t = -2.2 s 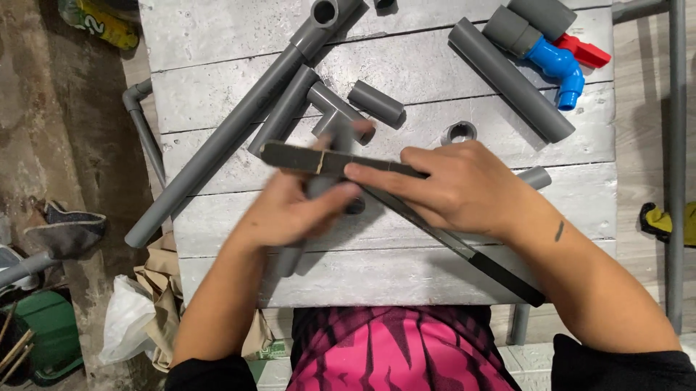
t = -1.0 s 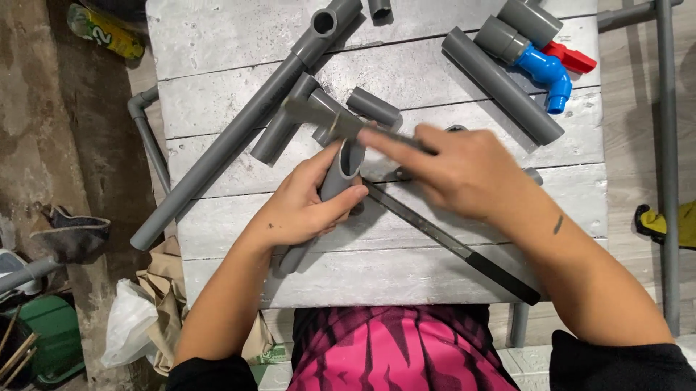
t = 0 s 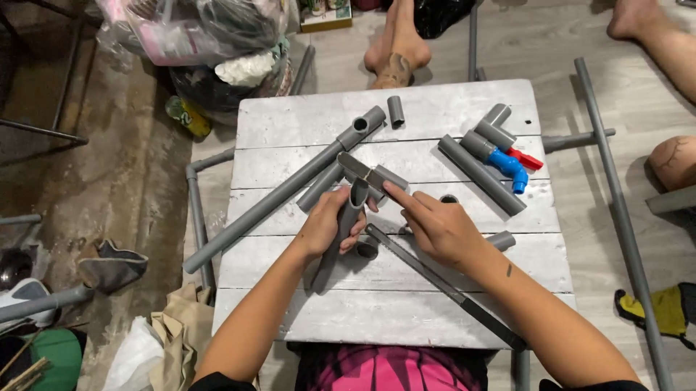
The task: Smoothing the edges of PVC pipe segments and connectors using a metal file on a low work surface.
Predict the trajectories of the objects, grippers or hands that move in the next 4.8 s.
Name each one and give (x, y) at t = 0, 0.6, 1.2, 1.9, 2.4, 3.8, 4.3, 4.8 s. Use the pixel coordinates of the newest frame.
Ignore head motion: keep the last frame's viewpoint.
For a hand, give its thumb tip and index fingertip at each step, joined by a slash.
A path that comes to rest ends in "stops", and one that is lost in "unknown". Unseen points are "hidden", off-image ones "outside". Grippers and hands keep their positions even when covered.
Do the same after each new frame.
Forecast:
gray PVC pipe with an angled cut end: (340, 234) (352, 238) (360, 234) (365, 242) (369, 243) (347, 243) (347, 245) (355, 251)
flat metal file with a rubber band: (397, 195) (378, 195) (385, 186) (388, 188) (393, 183) (412, 180) (397, 192) (384, 198)
left hand: (346, 181)/(363, 213) (362, 195)/(375, 171) (377, 199)/(382, 174) (384, 210)/(390, 184) (389, 220)/(397, 192) (351, 197)/(383, 188) (349, 192)/(381, 188) (370, 197)/(389, 213)
right hand: (406, 209)/(382, 180) (387, 221)/(374, 182) (395, 215)/(382, 175) (394, 220)/(383, 175) (397, 217)/(393, 170) (424, 203)/(411, 161) (409, 215)/(395, 176) (393, 222)/(376, 185)

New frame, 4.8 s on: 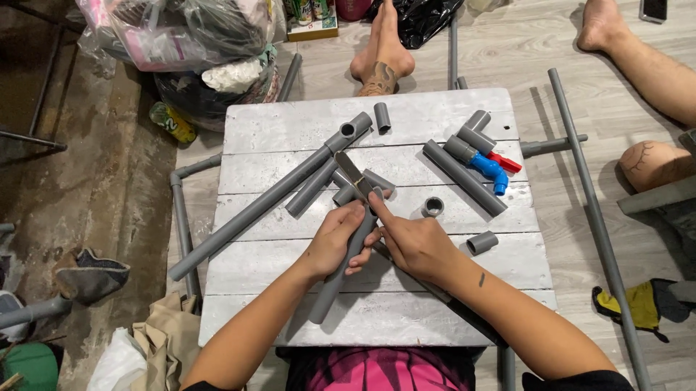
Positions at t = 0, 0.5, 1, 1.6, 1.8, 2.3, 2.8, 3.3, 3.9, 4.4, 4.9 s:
gray PVC pipe with an angled cut end: (347, 255) (337, 241) (325, 234) (319, 240) (322, 246) (334, 259) (338, 258) (338, 255) (344, 244) (344, 246) (352, 253)
flat metal file with a rubber band: (375, 203) (399, 192) (374, 210) (411, 203) (413, 209) (419, 226) (427, 229) (438, 227) (419, 228) stops
left hand: (362, 202)/(380, 218) (341, 193)/(368, 185) (328, 184)/(354, 189) (333, 197)/(360, 188) (342, 206)/(364, 191) (364, 225)/(385, 231) (358, 229)/(385, 211) (361, 232)/(387, 210) (358, 230)/(374, 195) (352, 229)/(371, 193) (358, 234)/(382, 200)
right hand: (384, 227)/(368, 191) (411, 219)/(393, 184) (384, 229)/(363, 197) (422, 213)/(402, 199) (424, 221)/(403, 205) (398, 232)/(381, 229) (411, 232)/(385, 235) (422, 226)/(391, 231) (397, 222)/(373, 218) (411, 224)/(382, 221) (409, 223)/(379, 218)

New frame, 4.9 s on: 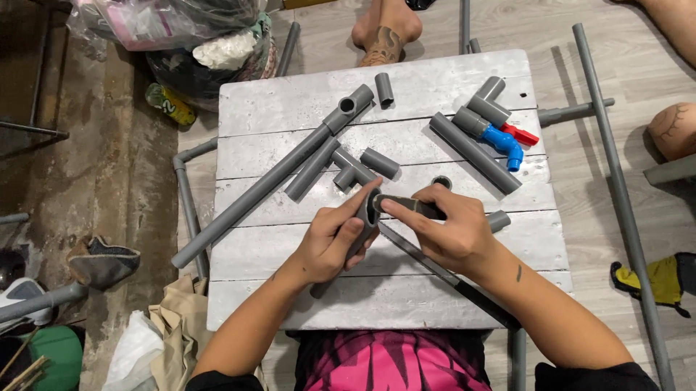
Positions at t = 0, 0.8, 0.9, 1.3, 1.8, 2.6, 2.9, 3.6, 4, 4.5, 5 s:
flat metal file with a rubber band: (428, 212) (416, 225) (422, 220) (416, 221) (413, 233) (420, 223) (423, 216) (414, 228) (436, 192) (421, 213) (420, 208)
left hand: (357, 218)/(382, 179) (339, 211)/(364, 170) (345, 214)/(370, 174) (348, 213)/(375, 176) (344, 213)/(372, 173) (352, 211)/(382, 177) (349, 208)/(384, 177) (350, 204)/(385, 180) (349, 199)/(382, 174) (356, 206)/(385, 173) (356, 203)/(381, 167)
right hand: (413, 204)/(379, 201) (398, 224)/(371, 222) (404, 217)/(378, 215) (405, 212)/(375, 211) (400, 232)/(374, 232) (404, 220)/(377, 216) (411, 211)/(385, 206) (401, 224)/(371, 221) (423, 187)/(394, 182) (407, 206)/(379, 205) (406, 204)/(377, 203)

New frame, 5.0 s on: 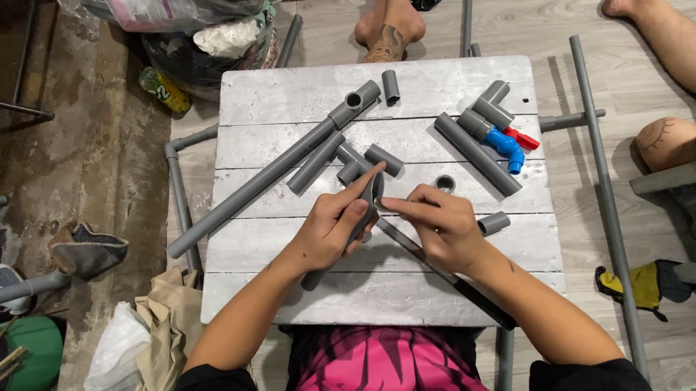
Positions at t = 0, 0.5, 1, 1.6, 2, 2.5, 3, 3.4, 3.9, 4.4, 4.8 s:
gray PVC pipe with an angled cut end: (348, 229) (348, 226) (350, 223) (346, 222) (356, 237) (355, 244) (353, 245) (353, 245) (348, 241) (343, 240) (339, 238)
flat metal file with a rubber band: (422, 206) (421, 208) (424, 209) (434, 205) (434, 216) (421, 219) (420, 221) (424, 205) (418, 210) (416, 208) (399, 220)
left hand: (359, 199)/(385, 164) (369, 202)/(386, 166) (376, 214)/(391, 175) (372, 209)/(386, 168) (356, 202)/(392, 181) (361, 203)/(394, 176) (364, 204)/(396, 177) (368, 202)/(400, 180) (365, 198)/(397, 178) (363, 194)/(396, 177) (368, 214)/(391, 177)
right hand: (408, 202)/(380, 200) (418, 200)/(378, 195) (403, 210)/(382, 203) (424, 202)/(394, 191) (407, 205)/(398, 186) (395, 214)/(379, 208) (395, 219)/(375, 210) (404, 203)/(383, 193) (397, 208)/(374, 196) (404, 196)/(385, 180) (387, 220)/(367, 202)

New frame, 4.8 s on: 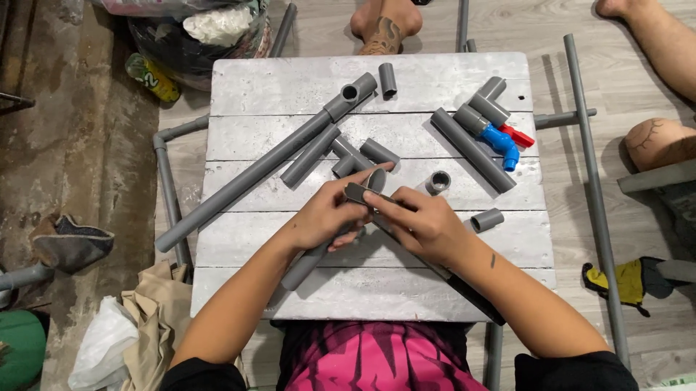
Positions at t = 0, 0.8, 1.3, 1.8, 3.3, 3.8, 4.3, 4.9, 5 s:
gray PVC pipe with an angled cut end: (335, 229) (338, 229) (339, 229) (345, 193) (335, 190) (336, 189) (339, 191) (339, 190) (333, 183)
flat metal file with a rubber band: (396, 213) (401, 204) (403, 203) (403, 192) (405, 200) (404, 199) stops
left hand: (365, 206)/(389, 170) (377, 220)/(396, 192) (377, 216)/(394, 194) (367, 178)/(372, 131) (369, 176)/(388, 141) (369, 175)/(388, 140) (373, 180)/(391, 146) (373, 177)/(391, 144) (364, 171)/(384, 137)
right hand: (383, 213)/(364, 194) (395, 198)/(373, 180) (398, 193)/(377, 175) (408, 189)/(384, 155) (401, 202)/(383, 166) (402, 200)/(384, 161) (401, 198)/(385, 162) (402, 196)/(389, 161) (399, 194)/(383, 159)

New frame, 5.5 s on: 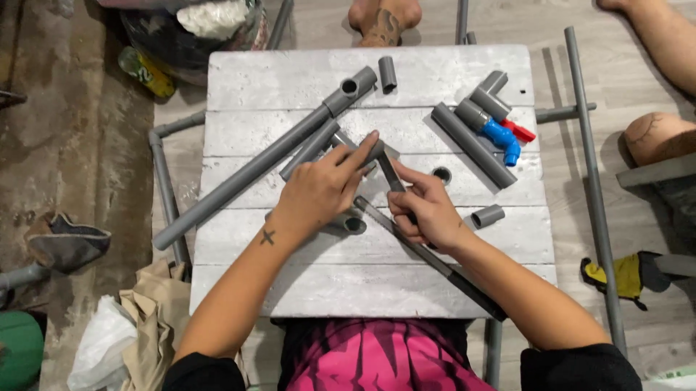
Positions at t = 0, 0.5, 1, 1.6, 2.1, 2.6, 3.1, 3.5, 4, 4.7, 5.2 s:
gray PVC pipe with an angled cut end: (329, 182) (336, 189) (344, 194) (330, 184) (329, 187) (324, 199) (319, 208) (327, 212) (342, 205) (347, 206) (353, 207)
flat metal file with a rubber band: (400, 195) (403, 193) (403, 192) (399, 195) (414, 182) (404, 188) (400, 192) (408, 181) (383, 189) (384, 183) (391, 175)
left hand: (363, 170)/(379, 135) (368, 175)/(392, 143) (380, 188)/(400, 157) (357, 174)/(383, 140) (340, 171)/(353, 122) (333, 171)/(361, 172) (317, 152)/(337, 207) (330, 167)/(364, 171) (352, 162)/(358, 126) (361, 162)/(363, 124) (382, 175)/(383, 137)
right hand: (397, 196)/(381, 162) (401, 196)/(386, 163) (400, 196)/(380, 172) (395, 202)/(372, 164) (410, 192)/(392, 140) (401, 196)/(388, 152) (395, 198)/(377, 159) (406, 185)/(390, 145) (390, 195)/(371, 157) (392, 189)/(373, 152) (398, 180)/(383, 140)

